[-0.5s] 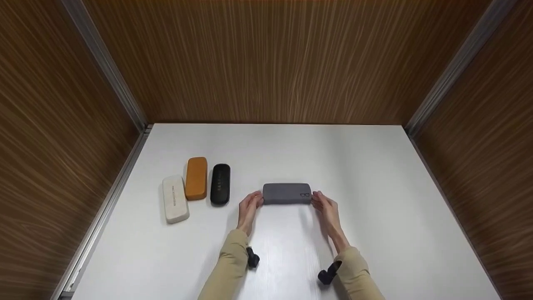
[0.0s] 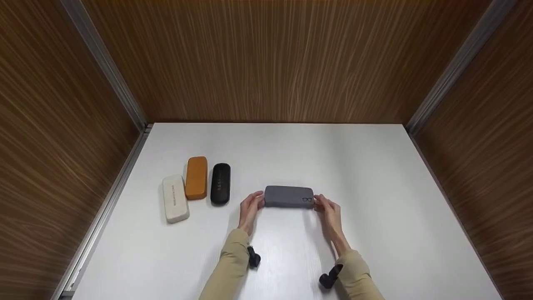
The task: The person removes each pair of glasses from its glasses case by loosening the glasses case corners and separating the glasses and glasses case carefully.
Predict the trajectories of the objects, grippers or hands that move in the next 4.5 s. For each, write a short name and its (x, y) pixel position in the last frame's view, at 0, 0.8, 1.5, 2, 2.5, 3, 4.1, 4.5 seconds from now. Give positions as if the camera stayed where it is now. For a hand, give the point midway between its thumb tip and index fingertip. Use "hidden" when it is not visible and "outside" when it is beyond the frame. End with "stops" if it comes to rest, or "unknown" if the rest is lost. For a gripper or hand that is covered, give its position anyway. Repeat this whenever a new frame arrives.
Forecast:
left hand: (268, 193) (276, 191) (280, 194) (283, 195) (284, 197) (284, 198) (284, 193) (282, 184)
right hand: (322, 194) (311, 196) (307, 196) stops

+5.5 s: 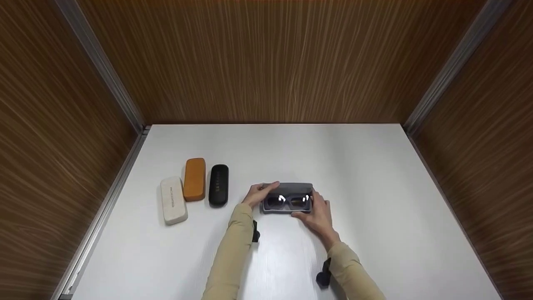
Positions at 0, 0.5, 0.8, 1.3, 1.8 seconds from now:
right hand: (305, 198) (304, 198) (307, 199) (314, 206) (298, 204)

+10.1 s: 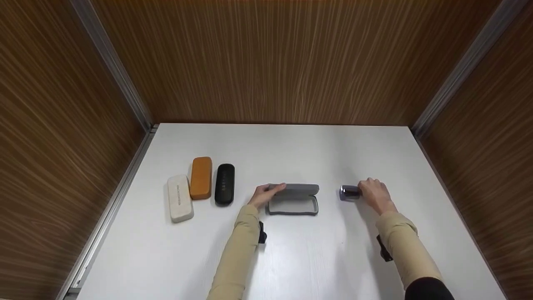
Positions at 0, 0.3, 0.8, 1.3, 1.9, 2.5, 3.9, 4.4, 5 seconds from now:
left hand: (285, 183) (284, 183) (285, 184) (284, 183) (284, 183) (284, 184) (289, 194) (288, 198) (287, 199)
right hand: (368, 188) (368, 188) (362, 181) (335, 178) (316, 194) (315, 196) (314, 197) (314, 198) (311, 200)

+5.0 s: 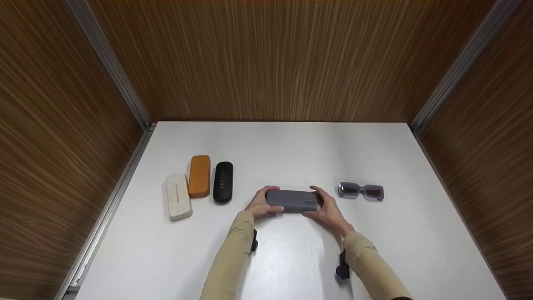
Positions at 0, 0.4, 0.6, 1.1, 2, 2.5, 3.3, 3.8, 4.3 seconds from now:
gray glasses case: (292, 201) (292, 200) (292, 199) (292, 193) (292, 182) stops
left hand: (286, 196) (286, 196) (286, 195) (282, 189) (273, 182) (275, 182) (274, 183) (259, 188) (231, 192)
right hand: (310, 198) (311, 198) (311, 197) (316, 192) (318, 187) (319, 184) (319, 185) (311, 183) (289, 186)

